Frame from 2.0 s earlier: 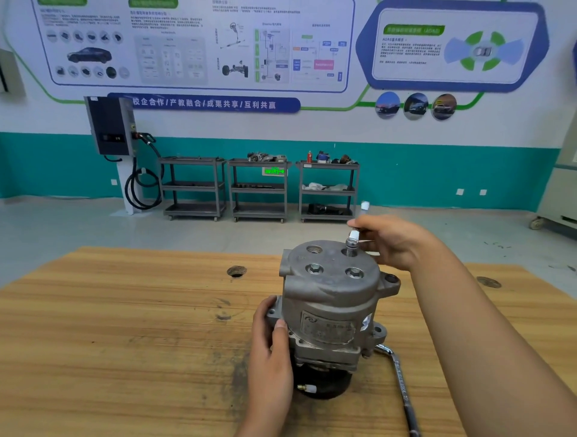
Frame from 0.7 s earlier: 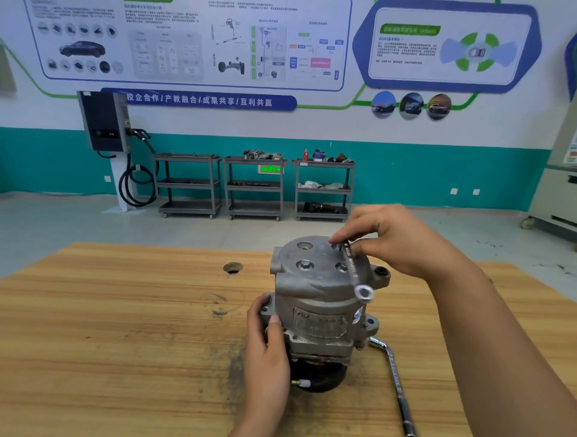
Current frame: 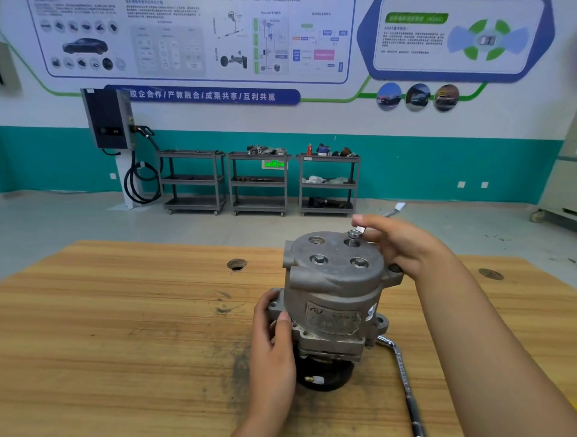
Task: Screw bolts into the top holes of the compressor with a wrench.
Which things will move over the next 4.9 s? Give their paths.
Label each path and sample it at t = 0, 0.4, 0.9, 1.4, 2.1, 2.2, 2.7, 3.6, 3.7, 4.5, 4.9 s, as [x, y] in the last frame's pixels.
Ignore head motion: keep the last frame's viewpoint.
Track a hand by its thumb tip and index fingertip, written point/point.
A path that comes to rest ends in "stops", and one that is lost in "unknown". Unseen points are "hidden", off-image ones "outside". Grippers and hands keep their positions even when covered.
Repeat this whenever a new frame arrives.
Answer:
gray metal compressor: [332, 303] [328, 303] [330, 302] [330, 303] [330, 303] [330, 303] [323, 305] [318, 316] [322, 314] [329, 302] [329, 302]
silver offset ring wrench: [377, 221] [402, 231] [392, 262] [296, 232] [353, 214] [353, 214] [400, 233] [325, 254] [305, 254] [389, 224] [386, 261]
right hand: [344, 222]/[344, 229] [408, 226]/[404, 218] [424, 268]/[405, 262] [290, 229]/[277, 222] [373, 218]/[348, 232] [366, 214]/[343, 222] [464, 213]/[440, 208] [307, 276]/[289, 261] [293, 264]/[284, 252] [374, 232]/[375, 223] [372, 260]/[371, 238]

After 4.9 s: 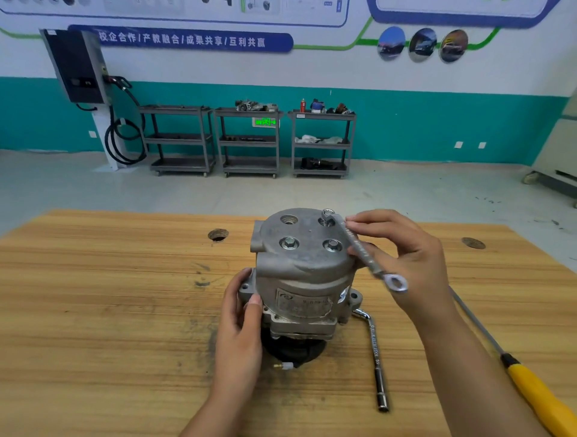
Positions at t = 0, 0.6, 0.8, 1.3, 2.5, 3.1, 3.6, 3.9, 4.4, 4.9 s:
silver offset ring wrench: [360, 247] [292, 191] [339, 192] [380, 238] [362, 198] [304, 240] [306, 189] [357, 199] [358, 253] [267, 213]
right hand: [345, 244]/[345, 222] [298, 191]/[297, 200] [322, 196]/[320, 197] [360, 244]/[357, 215] [348, 205]/[349, 201] [316, 235]/[320, 222] [304, 193]/[301, 203] [349, 195]/[359, 193] [341, 267]/[341, 232] [259, 208]/[275, 216]

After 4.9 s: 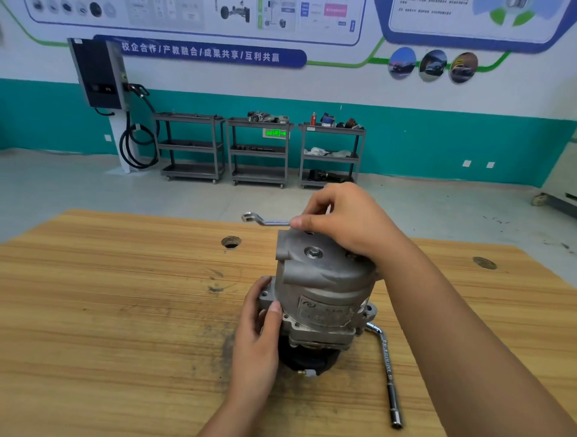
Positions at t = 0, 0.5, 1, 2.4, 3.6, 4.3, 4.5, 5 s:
silver offset ring wrench: [290, 223] [375, 215] [393, 264] [408, 252] [380, 218] [299, 226] [301, 217] [391, 226]
left hand: [275, 298]/[275, 275] [273, 298]/[273, 274] [271, 300]/[271, 275] [274, 297]/[273, 274] [293, 302]/[273, 276] [322, 337]/[274, 275] stops
right hand: [283, 219]/[298, 226] [359, 210]/[358, 212] [371, 264]/[371, 244] [386, 248]/[389, 236] [365, 218]/[374, 213] [321, 230]/[325, 219] [316, 217]/[316, 221] [378, 229]/[382, 218]

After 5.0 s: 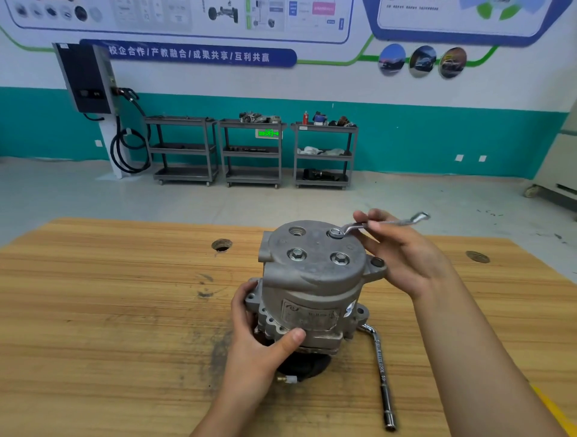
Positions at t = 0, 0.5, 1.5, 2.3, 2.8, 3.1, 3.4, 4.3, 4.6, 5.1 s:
gray metal compressor: [309, 296] [307, 296] [302, 293] [304, 304] [305, 297] [305, 299] [308, 298] [303, 303] [297, 303] [311, 305]
silver offset ring wrench: [379, 223] [366, 267] [270, 229] [278, 231] [276, 165] [404, 195] [382, 219] [365, 281] [356, 285] [361, 285]
silver hex bolt: [335, 233] [334, 234] hidden hidden hidden [281, 247] stops
silver hex bolt: hidden hidden hidden hidden hidden hidden hidden [252, 328] [223, 270] [316, 256]
left hand: [309, 341]/[261, 278] [308, 341]/[260, 280] [302, 334]/[259, 289] [314, 349]/[262, 299] [317, 340]/[269, 303] [330, 358]/[278, 320] [320, 372]/[291, 348] [254, 329]/[257, 322] [231, 263]/[218, 245] [318, 261]/[322, 243]
right hand: [366, 227]/[369, 216] [347, 269]/[342, 243] [270, 222]/[280, 224] [293, 224]/[275, 229] [279, 177]/[269, 185] [388, 181]/[367, 213] [361, 205]/[335, 211] [351, 268]/[331, 260] [343, 273]/[322, 264] [348, 271]/[328, 260]

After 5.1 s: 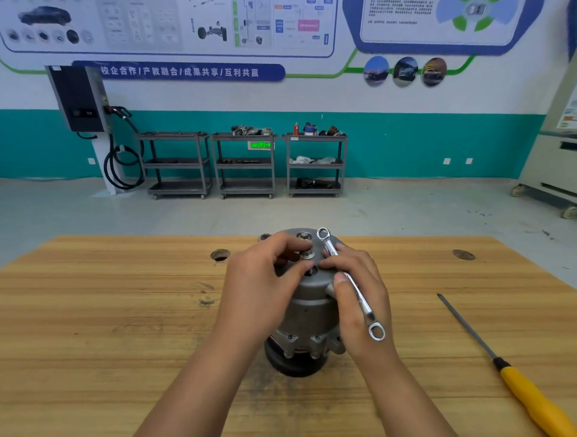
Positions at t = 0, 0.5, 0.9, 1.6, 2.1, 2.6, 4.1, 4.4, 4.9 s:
silver offset ring wrench: [350, 281] [352, 282] [374, 247] [337, 215] [342, 227] [357, 235] [286, 223] [324, 230] [384, 268]
left hand: [311, 262]/[313, 246] [308, 264]/[317, 252] [306, 266]/[317, 256] [313, 266]/[304, 241] [313, 271]/[308, 248] [336, 279]/[312, 237] [337, 280]/[272, 231] [334, 281]/[273, 235] [334, 279]/[272, 237]
right hand: [338, 269]/[319, 261] [339, 270]/[320, 262] [371, 230]/[360, 234] [358, 167]/[350, 180] [371, 181]/[363, 209] [401, 197]/[387, 221] [286, 217]/[283, 227] [310, 229]/[319, 245] [345, 245]/[364, 246]

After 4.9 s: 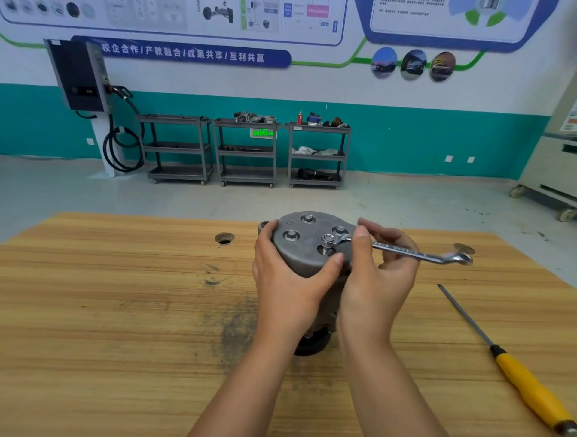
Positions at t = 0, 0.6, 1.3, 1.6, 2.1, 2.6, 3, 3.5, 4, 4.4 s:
silver offset ring wrench: [397, 250] [306, 282] [357, 217] [396, 257] [323, 289] [279, 218] [372, 228] [344, 291] [281, 218] [378, 231]
left hand: [346, 260]/[284, 218] [338, 255]/[285, 217] [347, 259]/[292, 217] [346, 260]/[291, 219] [343, 261]/[292, 219] [345, 261]/[295, 222] stops
right hand: [358, 226]/[378, 228] [318, 254]/[310, 225] [342, 211]/[368, 210] [362, 227]/[403, 216] [333, 258]/[320, 241] [284, 210]/[302, 225] [340, 215]/[357, 213] [328, 273]/[332, 235] [284, 210]/[294, 218] [349, 218]/[355, 214]

